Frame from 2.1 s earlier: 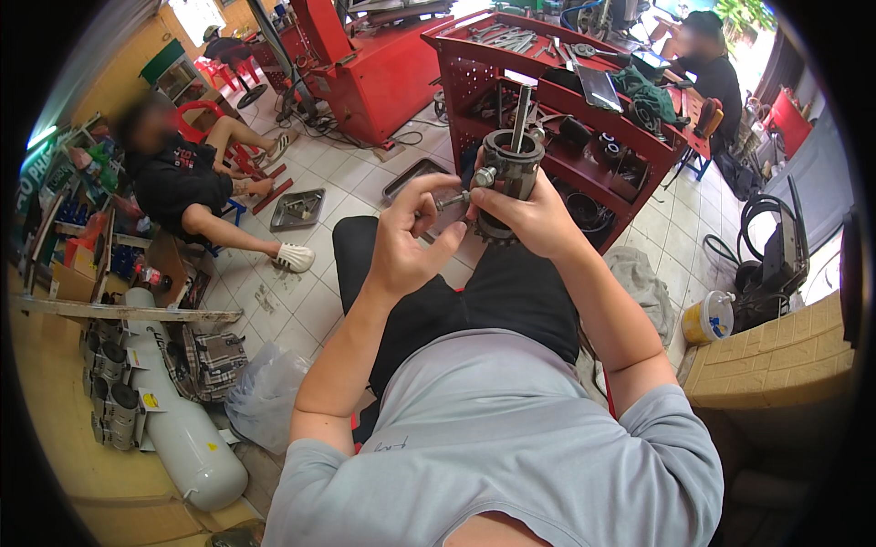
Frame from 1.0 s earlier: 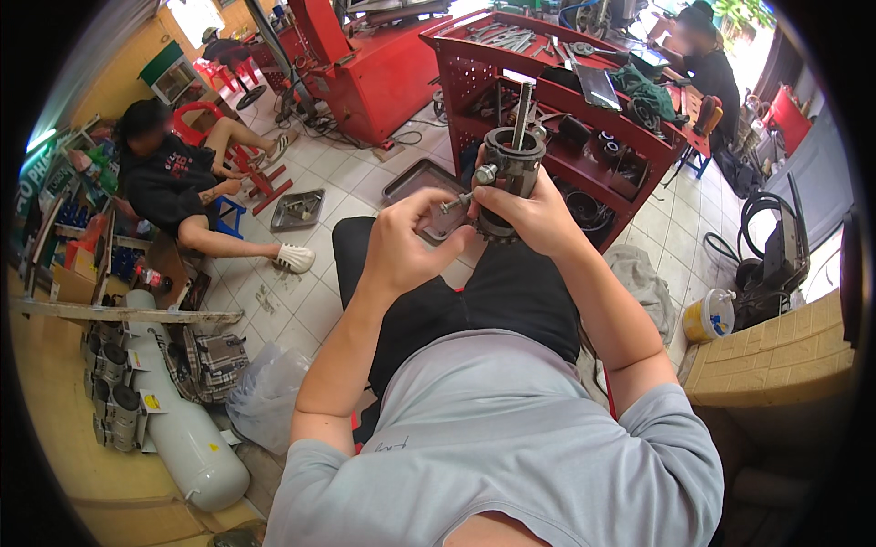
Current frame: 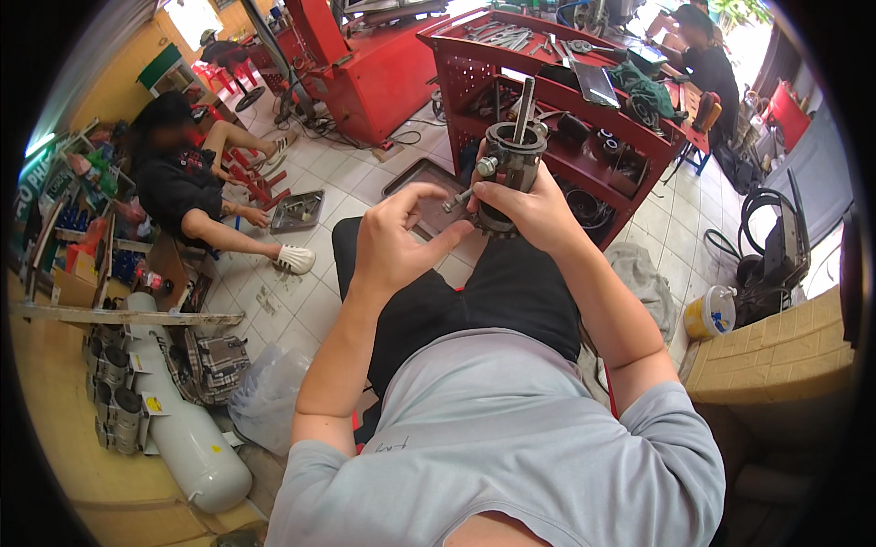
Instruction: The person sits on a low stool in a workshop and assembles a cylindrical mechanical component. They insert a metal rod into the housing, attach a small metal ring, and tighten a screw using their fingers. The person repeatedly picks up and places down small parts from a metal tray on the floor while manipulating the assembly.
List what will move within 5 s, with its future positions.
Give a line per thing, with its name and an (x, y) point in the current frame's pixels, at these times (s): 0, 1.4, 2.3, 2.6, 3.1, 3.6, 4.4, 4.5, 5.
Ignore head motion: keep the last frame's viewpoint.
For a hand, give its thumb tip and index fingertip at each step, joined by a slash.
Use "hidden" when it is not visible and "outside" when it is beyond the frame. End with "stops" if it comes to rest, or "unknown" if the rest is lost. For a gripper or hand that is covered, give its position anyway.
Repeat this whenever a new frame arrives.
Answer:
cylindrical metal housing with central rod: (509, 170) (501, 171) (503, 171) (504, 171) (506, 170) (487, 186) (477, 183) stops
silver hex bolt: (456, 202) (453, 197) (454, 199) (460, 210) (463, 208) (434, 201) (395, 194) (396, 190) (412, 188)
left hand: (461, 225)/(442, 195) (466, 231)/(448, 185) (460, 225)/(444, 196) (460, 226)/(443, 194) (465, 234)/(453, 199) (467, 219)/(462, 209) (418, 198)/(410, 193) (421, 191)/(417, 190) (435, 199)/(432, 196)
right hand: (477, 187)/(481, 172) (471, 187)/(477, 174) (474, 184)/(476, 171) (475, 186)/(476, 168) (478, 184)/(479, 165) (463, 199)/(464, 175) (468, 194)/(465, 172) stops

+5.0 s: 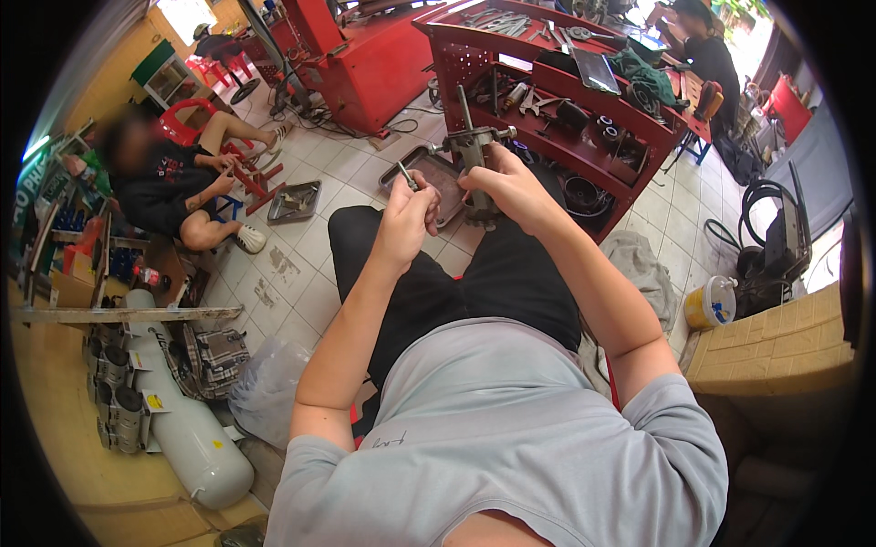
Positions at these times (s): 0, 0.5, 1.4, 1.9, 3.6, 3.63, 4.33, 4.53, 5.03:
cylindrical metal housing with central rod: (475, 170) (482, 175) (456, 184) (444, 201) (453, 202) (446, 201) (435, 196) (436, 195) (451, 182)
silver hex bolt: (407, 176) (437, 181) (427, 177) hidden (468, 147) (471, 147) hidden hidden hidden
left hand: (431, 188)/(427, 184) (453, 191)/(462, 190) (439, 179)/(454, 189) (439, 180)/(443, 199) (455, 195)/(451, 213) (450, 191)/(447, 209) (430, 182)/(431, 195) (427, 184)/(433, 194) (410, 179)/(408, 175)
right hand: (464, 176)/(463, 159) (466, 170)/(461, 167) (446, 176)/(448, 172) (448, 174)/(445, 191) (473, 154)/(473, 149) (472, 156)/(472, 151) (435, 206)/(440, 211) (435, 204)/(442, 207) (450, 188)/(456, 190)

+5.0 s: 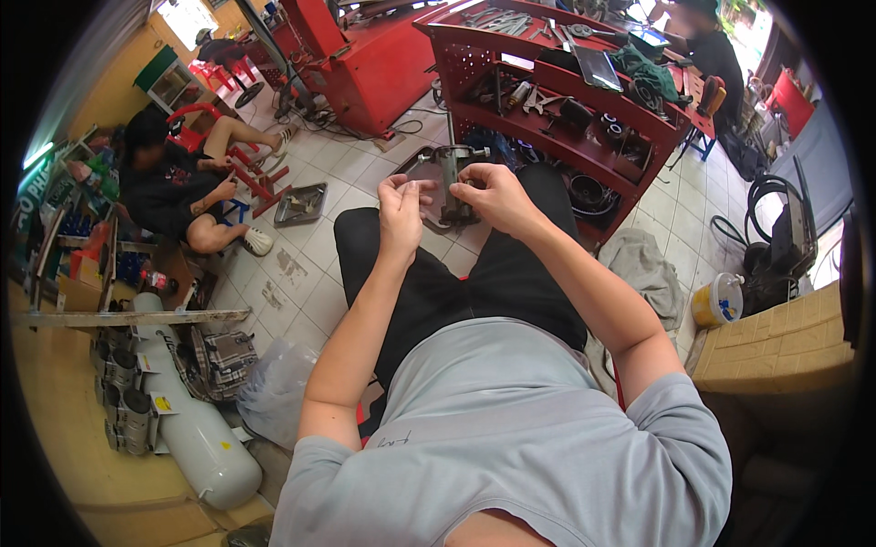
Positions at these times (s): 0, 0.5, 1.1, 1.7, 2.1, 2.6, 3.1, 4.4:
cylindrical metal housing with central rod: (454, 183) (455, 179) (448, 185) (441, 192) (442, 196) stops
left hand: (414, 181)/(412, 176) (421, 179)/(419, 172) (427, 179)/(430, 175) (430, 183)/(433, 173) (432, 187)/(434, 180) (442, 186)/(441, 187) stops

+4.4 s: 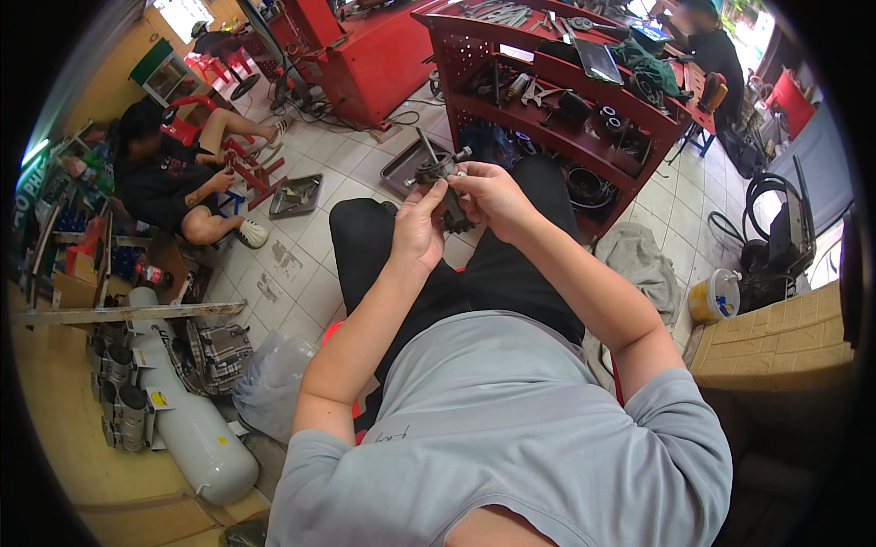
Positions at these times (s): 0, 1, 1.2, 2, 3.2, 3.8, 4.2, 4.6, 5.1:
cylindrical metal housing with central rod: (443, 189) (437, 194) (440, 193) (439, 193) (437, 183) (408, 162) (407, 167) (389, 195) (394, 199)
silver hex bolt: (453, 175) (444, 175) (452, 173) (451, 175) (450, 177) (437, 175) (445, 203) (447, 228) (452, 229)
left hand: (440, 181)/(439, 178) (434, 182)/(434, 185) (437, 186)/(436, 185) (440, 182)/(441, 181) (439, 181)/(439, 177) (423, 176)/(414, 170) (429, 193)/(421, 182) (414, 201)/(389, 190) (416, 208)/(392, 195)
right hand: (450, 176)/(453, 184) (452, 187)/(456, 171) (446, 185)/(468, 177) (446, 185)/(465, 172) (450, 183)/(471, 184) (444, 188)/(456, 192) (445, 228)/(461, 218) (446, 250)/(462, 236) (449, 252)/(459, 230)

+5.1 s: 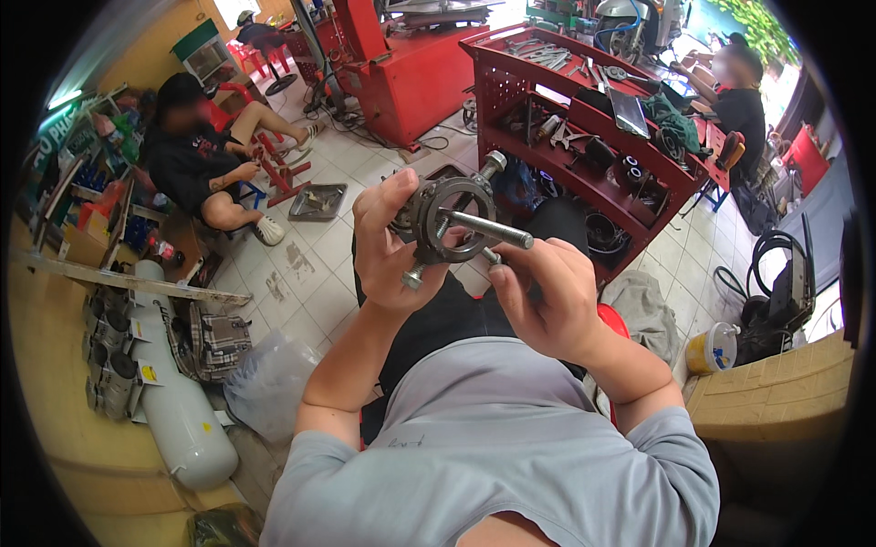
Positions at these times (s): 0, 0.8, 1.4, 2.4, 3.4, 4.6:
left hand: (460, 232)/(444, 217) (459, 233)/(452, 221) (458, 230)/(453, 219) (461, 230)/(452, 221) (462, 228)/(454, 220) (466, 230)/(463, 219)
right hand: (485, 276)/(498, 258) (481, 270)/(499, 248) (481, 270)/(502, 252) (480, 268)/(498, 247) (481, 265)/(499, 249) (484, 258)/(501, 245)

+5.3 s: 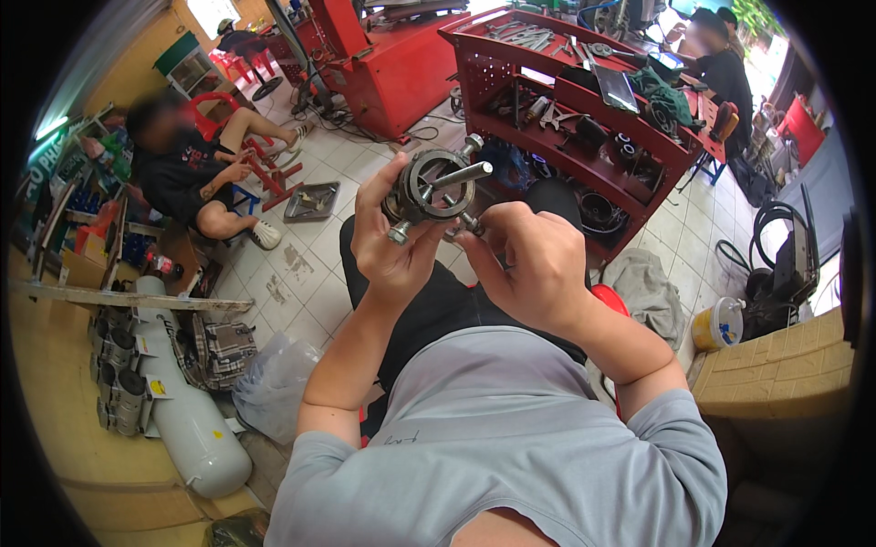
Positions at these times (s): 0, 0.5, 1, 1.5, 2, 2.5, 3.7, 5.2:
silver hex bolt: (469, 223) (465, 217) (465, 215) (465, 216) (465, 215) (466, 216) (467, 216) (450, 208)
left hand: (455, 217)/(449, 207) (454, 214)/(447, 205) (456, 216)/(450, 206) (457, 217)/(449, 207) (456, 216)/(451, 206) (458, 218)/(452, 207) (459, 218)/(454, 208) (443, 213)/(429, 199)
right hand: (463, 241)/(487, 225) (466, 237)/(486, 220) (468, 240)/(486, 219) (469, 235)/(488, 220) (468, 237)/(489, 222) (466, 238)/(487, 223) (467, 233)/(493, 241) (461, 259)/(466, 227)

